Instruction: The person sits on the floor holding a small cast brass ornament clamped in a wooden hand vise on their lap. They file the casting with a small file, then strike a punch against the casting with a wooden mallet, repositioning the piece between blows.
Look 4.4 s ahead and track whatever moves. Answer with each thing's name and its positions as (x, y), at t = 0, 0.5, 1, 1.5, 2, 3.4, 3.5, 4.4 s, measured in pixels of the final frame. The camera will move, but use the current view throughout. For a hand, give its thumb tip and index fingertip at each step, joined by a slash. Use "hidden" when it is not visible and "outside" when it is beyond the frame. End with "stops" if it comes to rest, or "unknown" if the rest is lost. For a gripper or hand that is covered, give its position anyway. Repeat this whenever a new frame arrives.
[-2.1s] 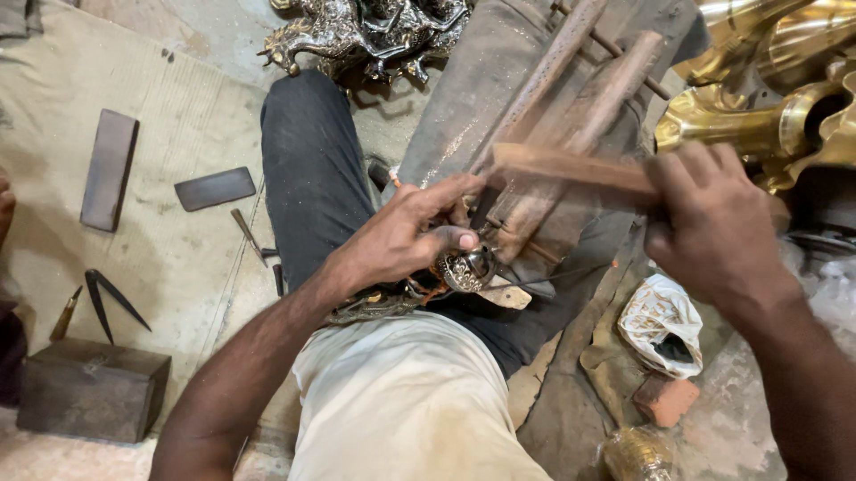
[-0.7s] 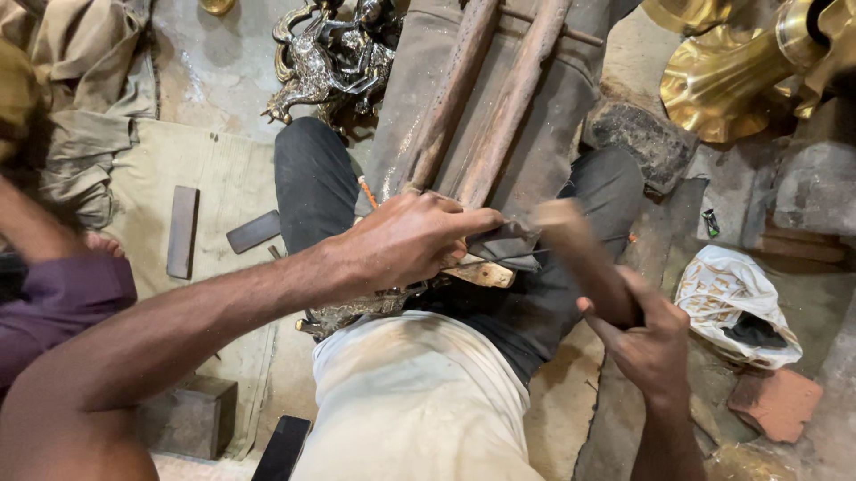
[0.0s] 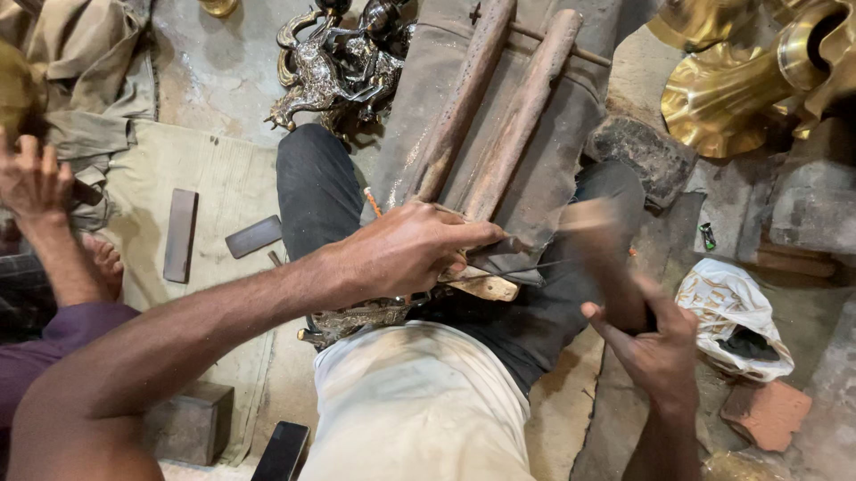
wooden mallet stick: (609, 271) (624, 262) (578, 273) (598, 276) (630, 259) (568, 251) (634, 228) (644, 196)
dark metal punch: (498, 247) (494, 244) (475, 241) (480, 240) (471, 240) (450, 227) (450, 226) (446, 219)
cast brass figurine with round head: (377, 313) (372, 308) (373, 306) (371, 301) (366, 298) (357, 285) (354, 282) (354, 279)
left hand: (455, 267)/(500, 237) (445, 261)/(496, 234) (444, 259)/(498, 233) (438, 254)/(494, 227) (432, 251)/(486, 223) (421, 241)/(464, 214) (420, 237)/(466, 209) (419, 240)/(461, 205)
right hand: (590, 312)/(621, 275) (593, 310)/(623, 279) (582, 315)/(605, 279) (578, 305)/(612, 269) (582, 299)/(612, 269) (574, 301)/(600, 246) (578, 289)/(612, 266) (584, 269)/(613, 226)

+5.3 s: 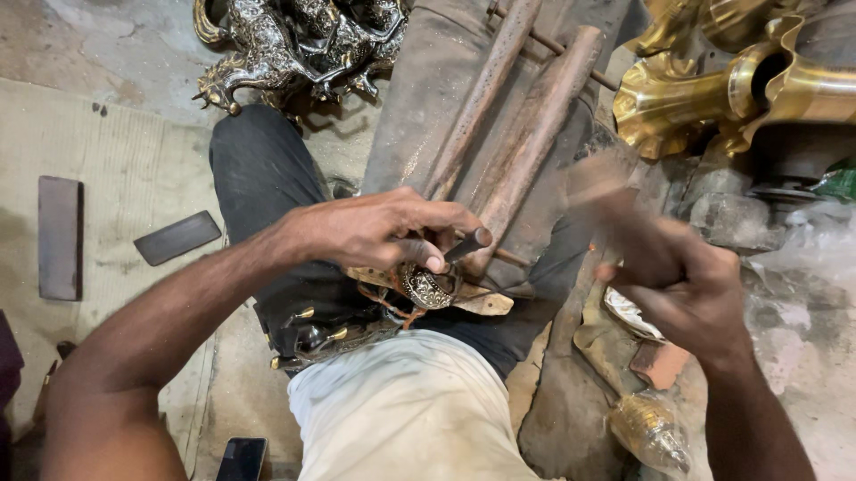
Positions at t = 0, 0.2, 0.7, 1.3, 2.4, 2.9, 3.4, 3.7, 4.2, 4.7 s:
wooden mallet stick: (631, 230) (586, 235) (589, 226) (600, 208) (534, 160) (488, 157) (442, 140) (496, 187) (536, 285) (590, 245)
dark metal punch: (467, 246) (468, 242) (463, 235) (460, 228) (436, 412) (451, 427) (460, 438) (471, 431) (379, 293) (461, 292)
cast brass figurine with round head: (372, 321) (369, 316) (360, 311) (351, 309) outside outside outside outside (406, 472) (406, 472)
wooden hand vise: (511, 131) (511, 131) (511, 131) (511, 131) (492, 162) (488, 197) (455, 207) (458, 221) (478, 191) (478, 191)
left hand: (442, 268)/(490, 233) (445, 269)/(476, 236) (443, 263)/(479, 221) (440, 258)/(475, 221) (414, 430)/(399, 431) (438, 456)/(423, 450) (446, 465)/(437, 447) (459, 455)/(441, 437) (404, 329)/(408, 306) (449, 315)/(465, 271)
right hand: (603, 277)/(625, 218) (599, 282)/(613, 217) (592, 270)/(604, 206) (600, 261)/(610, 192) (505, 235)/(536, 175) (483, 238)/(477, 157) (470, 231)/(449, 174) (480, 273)/(484, 212) (577, 310)/(566, 264) (624, 265)/(627, 227)

